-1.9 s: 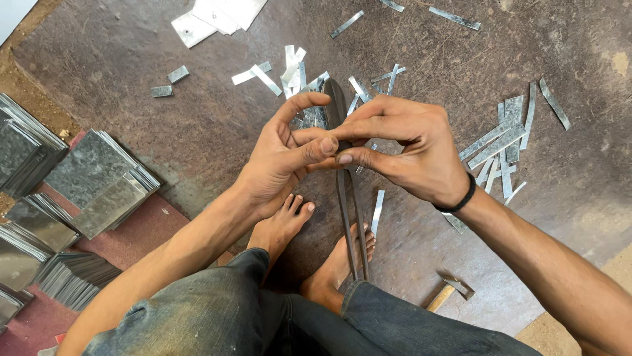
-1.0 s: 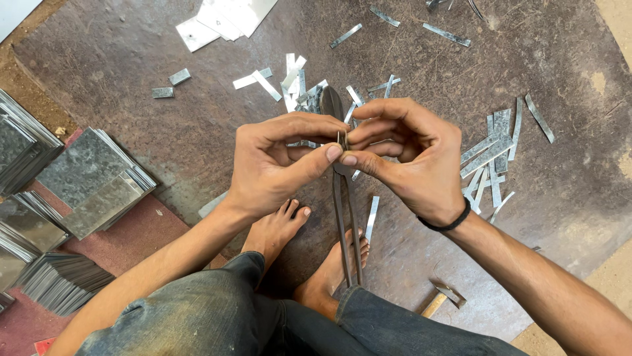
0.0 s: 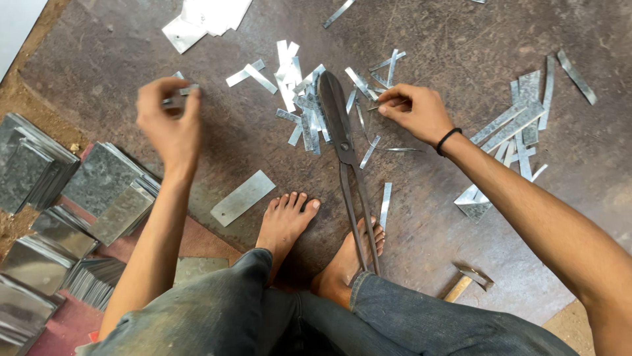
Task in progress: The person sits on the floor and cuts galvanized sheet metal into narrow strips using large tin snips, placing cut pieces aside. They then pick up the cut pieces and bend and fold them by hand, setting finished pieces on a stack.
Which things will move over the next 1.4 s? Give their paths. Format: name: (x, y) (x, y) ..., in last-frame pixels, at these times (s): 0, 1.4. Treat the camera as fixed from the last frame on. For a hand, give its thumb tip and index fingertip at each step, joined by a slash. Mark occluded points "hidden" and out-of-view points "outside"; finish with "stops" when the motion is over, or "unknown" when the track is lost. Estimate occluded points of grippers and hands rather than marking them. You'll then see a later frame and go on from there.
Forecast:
short galvanized metal strip: (375, 105) (335, 135)
left hand: (196, 91)/(185, 87) (337, 127)/(334, 108)
right hand: (382, 109)/(382, 99) (334, 158)/(329, 104)

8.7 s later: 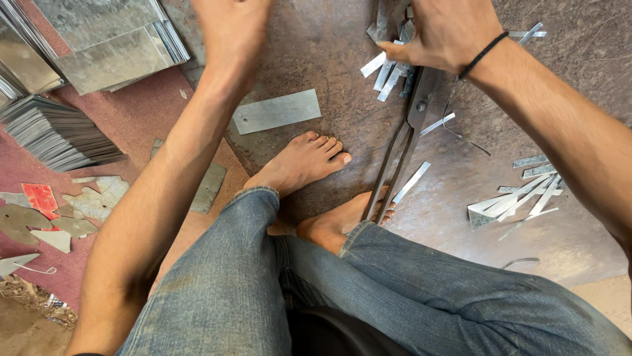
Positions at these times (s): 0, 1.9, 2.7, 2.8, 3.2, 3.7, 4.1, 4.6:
short galvanized metal strip: hidden hidden (379, 11) (383, 25) (394, 52) (400, 36) hidden hidden
left hand: outside outside (379, 34)/(379, 10) (385, 32)/(384, 15) (398, 44)/(397, 30) (396, 49)/(399, 35) outside outside
right hand: (385, 51)/(417, 7) (409, 27)/(399, 12) (390, 13)/(389, 10) (389, 26)/(395, 6) (392, 91)/(414, 12) (408, 43)/(409, 25) outside (405, 7)/outside

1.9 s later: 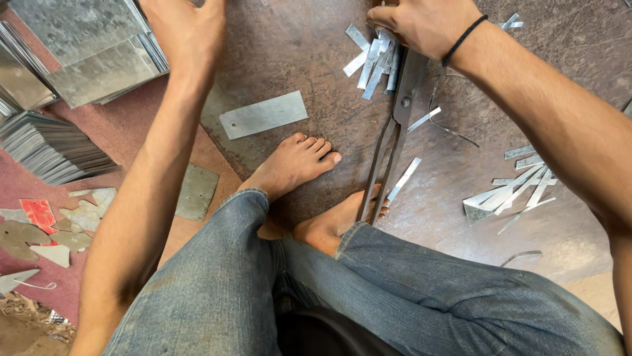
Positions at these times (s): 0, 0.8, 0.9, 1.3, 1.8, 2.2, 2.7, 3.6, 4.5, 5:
short galvanized metal strip: hidden (351, 10) (355, 23) (367, 48) (371, 31) hidden hidden hidden hidden hidden
short galvanized metal strip: hidden hidden hidden hidden hidden hidden outside (369, 61) hidden hidden
left hand: outside/(193, 5) (352, 32)/(350, 10) (357, 30)/(356, 14) (371, 40)/(368, 27) (366, 44)/(369, 31) outside outside (375, 52)/(373, 43) outside outside
right hand: (387, 26)/(376, 13) (360, 11)/(361, 9) (359, 22)/(365, 4) (369, 86)/(379, 6) (378, 38)/(379, 21) outside (384, 8)/outside (374, 94)/(376, 16) (401, 8)/(424, 0) outside

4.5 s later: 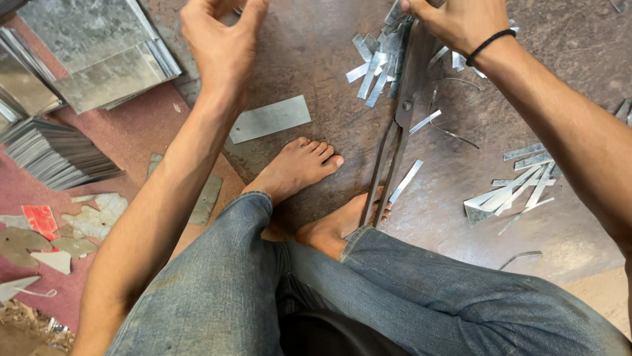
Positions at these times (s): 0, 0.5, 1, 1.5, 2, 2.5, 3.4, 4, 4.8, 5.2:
short galvanized metal strip: (394, 13) (390, 16) (354, 42) (382, 68) (389, 49) hidden hidden hidden hidden hidden
short galvanized metal strip: hidden hidden hidden hidden hidden (375, 65) (387, 82) (393, 52) hidden hidden
short galvanized metal strip: hidden hidden hidden hidden hidden hidden hidden hidden (356, 47) (381, 68)
left hand: outside (272, 6)/outside (362, 29)/(356, 27) (392, 50)/(378, 37) (382, 58)/(380, 46) outside (394, 75)/(388, 63) (392, 61)/(390, 52) (311, 42)/(303, 34) (384, 68)/(382, 63)
right hand: (400, 15)/(423, 7) (396, 1)/(402, 1) (361, 93)/(374, 16) (384, 103)/(404, 30) (398, 57)/(397, 47) (380, 74)/(377, 50) (386, 119)/(402, 34) (407, 56)/(406, 47) (359, 65)/(369, 53) (382, 109)/(406, 35)

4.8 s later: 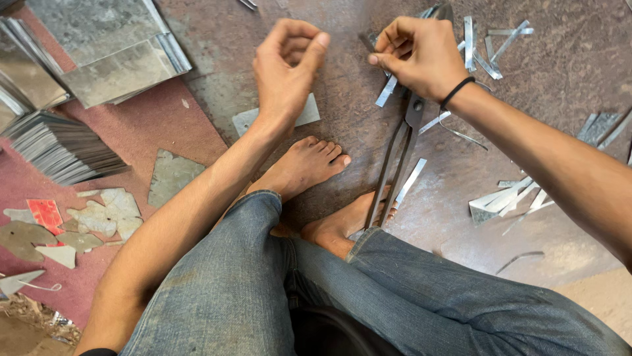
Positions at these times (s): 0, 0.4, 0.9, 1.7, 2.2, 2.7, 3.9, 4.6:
large steel tin snips: (413, 120) (413, 120) (413, 120) (413, 120) (413, 120) (413, 120) (413, 120) (404, 144)
short galvanized metal strip: (368, 44) (396, 68) (418, 88) hidden hidden hidden hidden hidden
short galvanized metal strip: hidden hidden hidden (376, 55) (376, 52) (410, 82) hidden hidden
left hand: (325, 38)/(316, 31) (399, 68)/(397, 62) (419, 76)/(424, 68) outside (366, 55)/(361, 38) (407, 74)/(410, 69) (275, 107)/(281, 82) (261, 96)/(275, 64)
right hand: (371, 64)/(382, 52) (396, 109)/(425, 35) (426, 104)/(441, 70) (388, 81)/(370, 32) (384, 85)/(387, 24) (411, 117)/(436, 61) (395, 92)/(381, 73) (386, 155)/(415, 149)

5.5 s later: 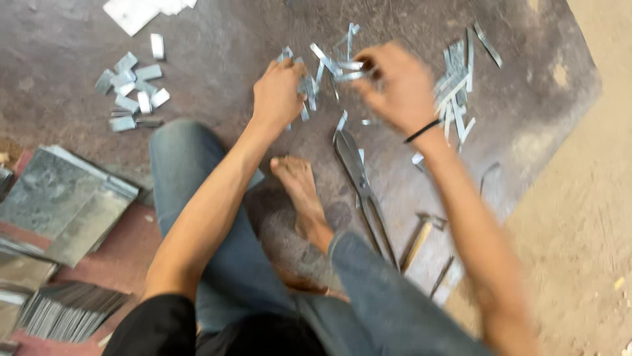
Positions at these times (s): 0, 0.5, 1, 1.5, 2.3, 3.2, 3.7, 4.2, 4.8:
short galvanized metal strip: hidden hidden (305, 80) (305, 67) (303, 78) hidden hidden hidden hidden
thin curved metal sliver: hidden hidden hidden (315, 126) (315, 126) (316, 114) (345, 93) (383, 67) (383, 67)
left hand: (303, 90)/(303, 69) (293, 74)/(288, 66) (303, 85)/(296, 76) (305, 70)/(302, 67) (303, 70)/(302, 62) unknown
right hand: (351, 88)/(356, 58) (314, 111)/(310, 60) (324, 132)/(324, 98) (309, 88)/(316, 49) (306, 93)/(310, 58) (311, 116)/(326, 98) (362, 92)/(381, 70) (311, 117)/(316, 61) (308, 105)/(311, 73)

